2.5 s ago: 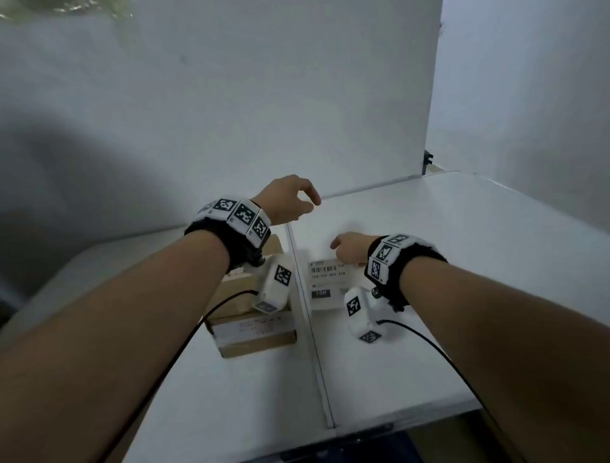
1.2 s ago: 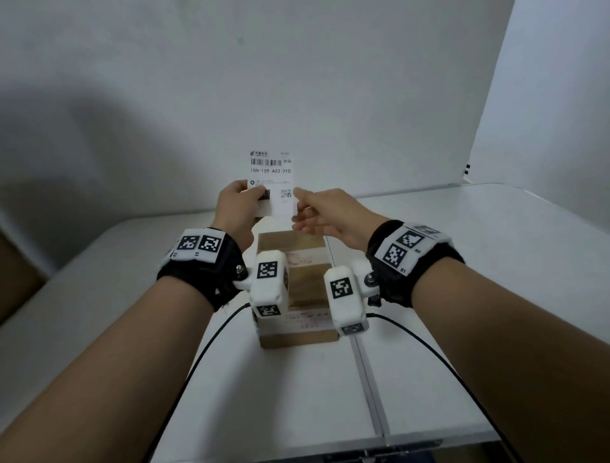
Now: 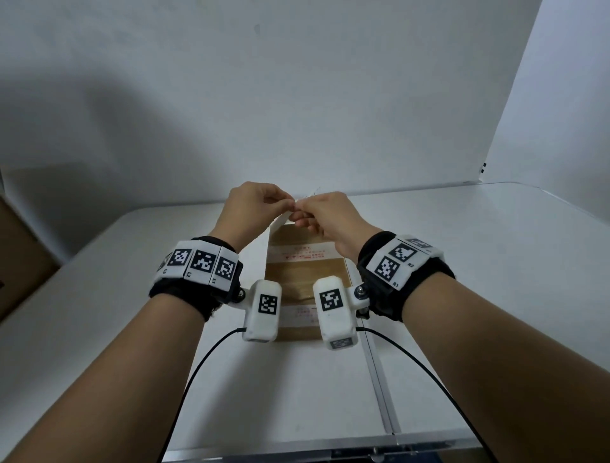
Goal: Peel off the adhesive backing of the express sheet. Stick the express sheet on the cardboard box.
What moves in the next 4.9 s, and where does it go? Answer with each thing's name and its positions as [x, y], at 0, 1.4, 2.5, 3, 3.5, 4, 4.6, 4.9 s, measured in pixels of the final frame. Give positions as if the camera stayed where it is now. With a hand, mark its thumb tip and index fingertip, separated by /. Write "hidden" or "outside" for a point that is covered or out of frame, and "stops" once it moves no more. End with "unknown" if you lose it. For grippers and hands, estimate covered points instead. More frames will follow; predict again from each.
white printed express sheet: [294, 206] [281, 199] [277, 200] [253, 202] [307, 193] [315, 205] [317, 229] [323, 223]
translucent white backing paper: hidden hidden [328, 210] [398, 264] hidden hidden hidden hidden
left hand: [294, 200]/[292, 200] [256, 176]/[259, 181] [247, 179]/[246, 188] [224, 180]/[225, 187] [300, 148]/[297, 152] [326, 182]/[323, 177] [317, 241]/[309, 242] [321, 240]/[313, 242]
right hand: [299, 205]/[292, 210] [282, 197]/[281, 200] [354, 216]/[354, 212] [403, 253]/[401, 252] [346, 186]/[341, 198] [326, 222]/[318, 214] [330, 220]/[323, 215] [335, 212]/[337, 208]

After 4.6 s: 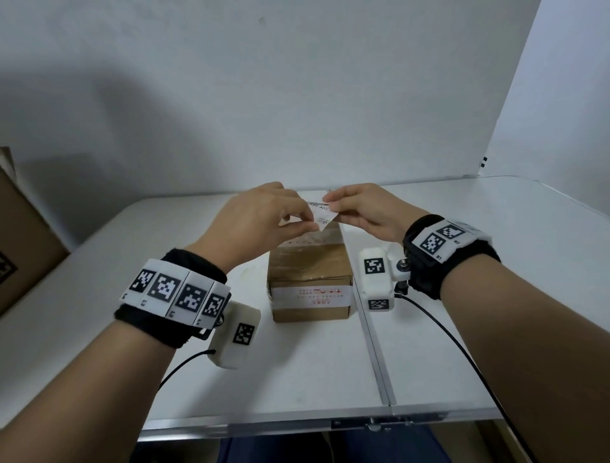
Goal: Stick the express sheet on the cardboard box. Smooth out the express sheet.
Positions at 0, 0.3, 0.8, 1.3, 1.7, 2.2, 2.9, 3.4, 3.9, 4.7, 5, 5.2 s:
white printed express sheet: [319, 215] [325, 209] [315, 227] [311, 228] [312, 232] [313, 234] stops
left hand: [319, 225]/[312, 226] [323, 223]/[315, 226] [311, 246]/[313, 245] [313, 248]/[312, 246] [317, 254]/[314, 252] [317, 258]/[316, 258] [307, 244]/[318, 240] [307, 247]/[312, 241] [308, 247]/[304, 241] [306, 247]/[300, 240] [304, 248]/[297, 234] [306, 248]/[278, 211]
right hand: [332, 207]/[325, 202] [336, 200]/[338, 196] [325, 214]/[314, 215] [323, 221]/[313, 212] [324, 225]/[312, 216] [323, 226]/[312, 219] [323, 219]/[319, 217] [321, 239]/[311, 234] [324, 227]/[312, 223] [335, 224]/[324, 217] [333, 217]/[328, 221] [313, 237]/[306, 239]

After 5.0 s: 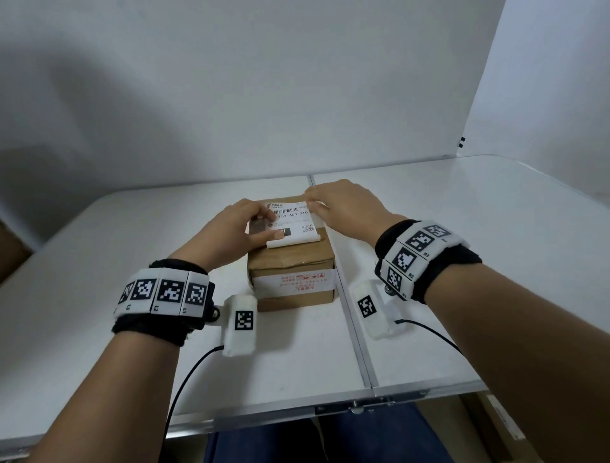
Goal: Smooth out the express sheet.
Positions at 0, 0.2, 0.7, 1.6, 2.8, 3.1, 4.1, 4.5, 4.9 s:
white printed express sheet: [291, 223] [289, 223] [285, 227] [289, 225] [282, 210] [282, 210] [280, 211] stops
small taped cardboard box: [291, 253] [291, 253] [291, 253] [291, 253] [285, 239] [284, 238] [280, 237] stops
left hand: [282, 235]/[274, 221] [284, 234]/[254, 197] [281, 233]/[264, 209] [278, 231]/[256, 206] [273, 209]/[266, 195] [278, 221]/[278, 210] [278, 247]/[269, 205] stops
right hand: [311, 201]/[306, 205] [290, 223]/[284, 225] [266, 212]/[258, 211] [280, 207]/[272, 202] [303, 216]/[291, 212] [299, 217]/[292, 211] [312, 243]/[288, 226] [273, 234]/[281, 197] [272, 267]/[272, 206]

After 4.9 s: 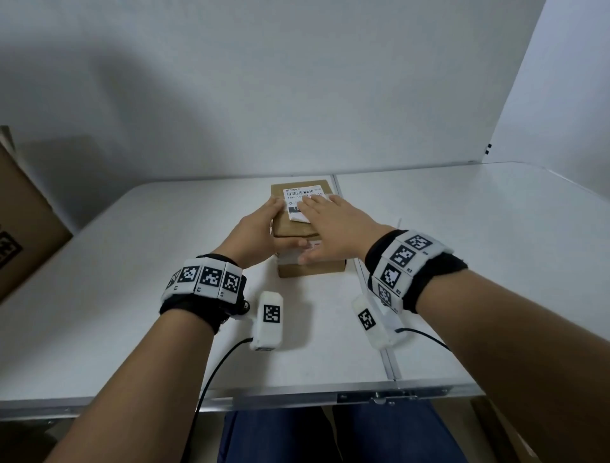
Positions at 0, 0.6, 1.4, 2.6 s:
right hand: [298, 259]/[300, 201] [298, 260]/[287, 214] [315, 248]/[297, 227] [326, 220]/[316, 220]

